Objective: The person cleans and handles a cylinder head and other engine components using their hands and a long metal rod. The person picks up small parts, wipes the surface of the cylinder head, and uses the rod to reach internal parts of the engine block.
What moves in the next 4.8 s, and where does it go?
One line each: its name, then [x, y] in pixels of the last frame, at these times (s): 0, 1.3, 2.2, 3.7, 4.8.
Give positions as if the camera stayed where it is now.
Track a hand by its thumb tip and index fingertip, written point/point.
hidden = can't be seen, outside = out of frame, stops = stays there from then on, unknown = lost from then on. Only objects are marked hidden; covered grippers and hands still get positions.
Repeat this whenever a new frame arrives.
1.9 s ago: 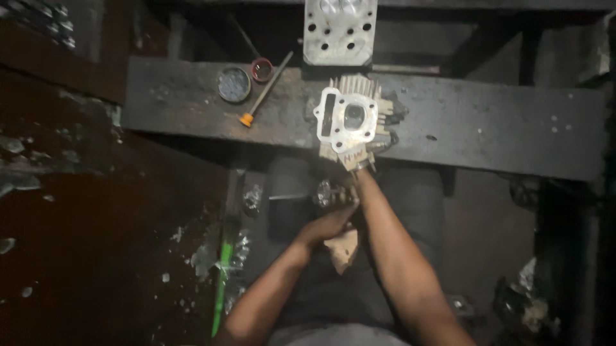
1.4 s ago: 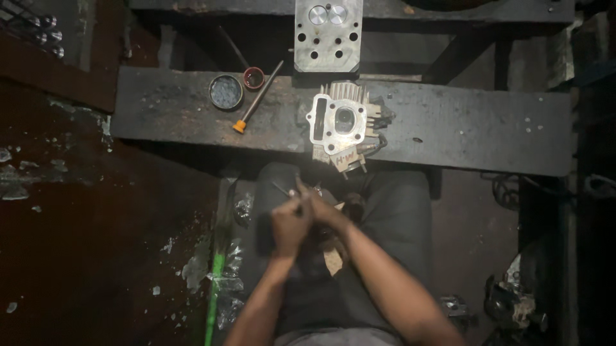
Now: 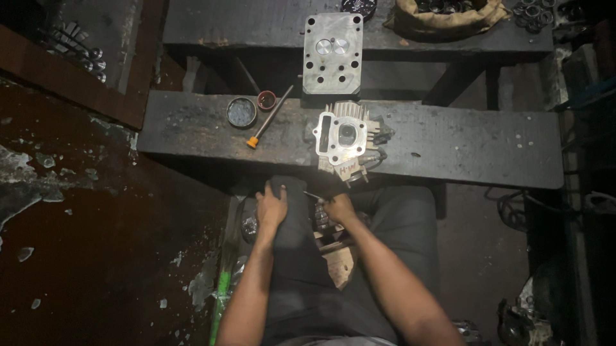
thin metal rod (engine valve): [316, 197] [347, 186] hidden hidden hidden
left hand: [284, 188]/[266, 180] [342, 169]/[321, 141] [363, 175]/[350, 139] stops
right hand: [324, 202]/[324, 196] [340, 190]/[339, 175] [342, 186]/[341, 173] [343, 191]/[344, 172] [341, 186]/[336, 177]

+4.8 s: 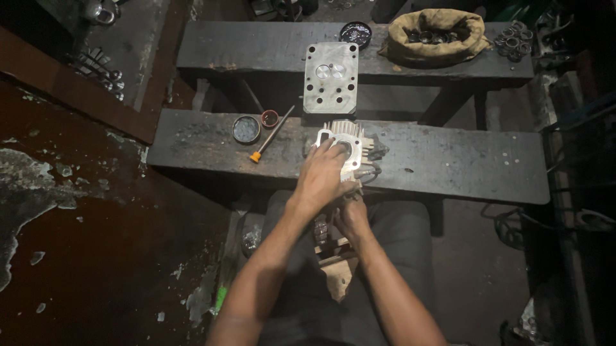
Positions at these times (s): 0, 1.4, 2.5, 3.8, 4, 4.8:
left hand: [354, 187]/[345, 156] [252, 156]/[247, 127] [226, 158]/[236, 132] [229, 161]/[237, 134] stops
right hand: [337, 199]/[332, 191] [347, 209]/[342, 205] [329, 216]/[331, 205] [325, 216]/[333, 208] [325, 216]/[328, 211] [326, 216]/[325, 210]

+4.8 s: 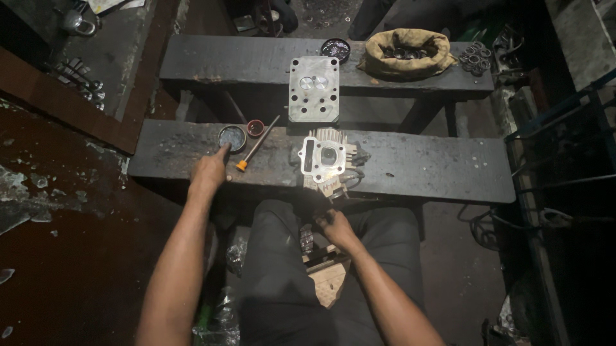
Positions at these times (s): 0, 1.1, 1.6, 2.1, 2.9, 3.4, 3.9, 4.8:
left hand: [220, 169]/[228, 142] [223, 168]/[228, 143] [223, 171]/[228, 144] [222, 169]/[228, 142] [216, 163]/[224, 140] [218, 163]/[226, 142] [222, 167]/[225, 139] [332, 186]/[323, 163]
right hand: [318, 220]/[316, 214] [325, 224]/[322, 214] [327, 224]/[327, 214] [320, 223]/[328, 217] [319, 218]/[325, 214] [320, 218]/[326, 213] [318, 217]/[328, 207] [317, 223]/[321, 209]

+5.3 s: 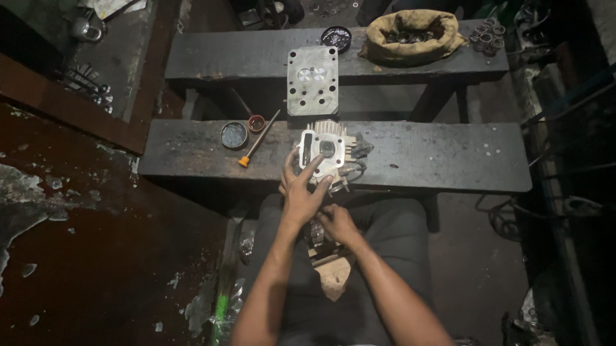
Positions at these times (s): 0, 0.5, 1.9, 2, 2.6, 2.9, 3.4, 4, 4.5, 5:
left hand: [331, 181]/[323, 158] [331, 180]/[326, 152] [297, 163]/[285, 137] [275, 157]/[270, 135] [295, 154]/[296, 149] [297, 156]/[292, 157] [312, 211]/[305, 206] [322, 207]/[318, 204] [320, 208]/[314, 196] [322, 215]/[318, 201]
right hand: [318, 216]/[321, 213] [321, 212]/[325, 207] [323, 213]/[327, 208] [319, 217]/[328, 207] [315, 216]/[327, 216] [316, 211]/[325, 207] [329, 214]/[331, 205] [316, 221]/[325, 214] [321, 225]/[325, 218] [324, 220]/[341, 198]

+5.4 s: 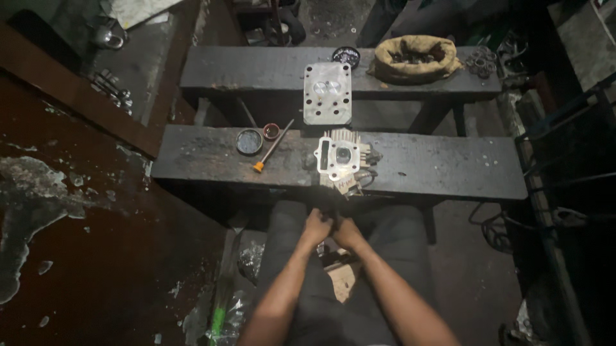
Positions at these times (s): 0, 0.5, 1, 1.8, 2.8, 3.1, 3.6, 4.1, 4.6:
right hand: [329, 228]/[328, 218] [337, 226]/[334, 219] [338, 227]/[335, 223] [339, 230]/[335, 226] [338, 232]/[336, 227] [349, 219]/[361, 205] [342, 220]/[345, 210] stops

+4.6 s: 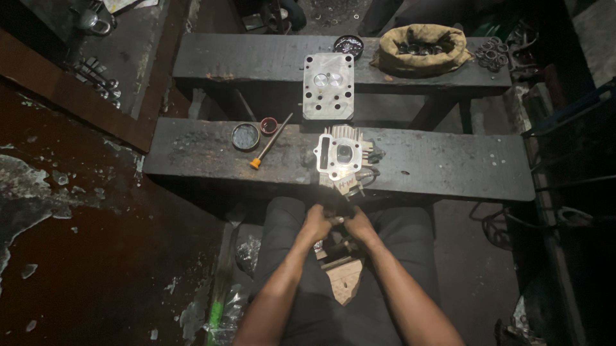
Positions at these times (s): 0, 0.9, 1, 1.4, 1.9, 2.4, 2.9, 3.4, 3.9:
left hand: [339, 219]/[334, 214] [336, 216]/[331, 214] [334, 217]/[332, 212] [332, 217]/[327, 213] [330, 218]/[329, 213] [321, 210]/[313, 201] [320, 207]/[306, 197] [320, 208]/[308, 197] [320, 210]/[317, 203]
right hand: [345, 217]/[347, 208] [342, 220]/[341, 208] [339, 219]/[338, 206] [341, 221]/[340, 209] [335, 220]/[337, 205] [333, 219]/[334, 209] [336, 219]/[333, 204] [336, 220]/[332, 212] [328, 224]/[335, 212]

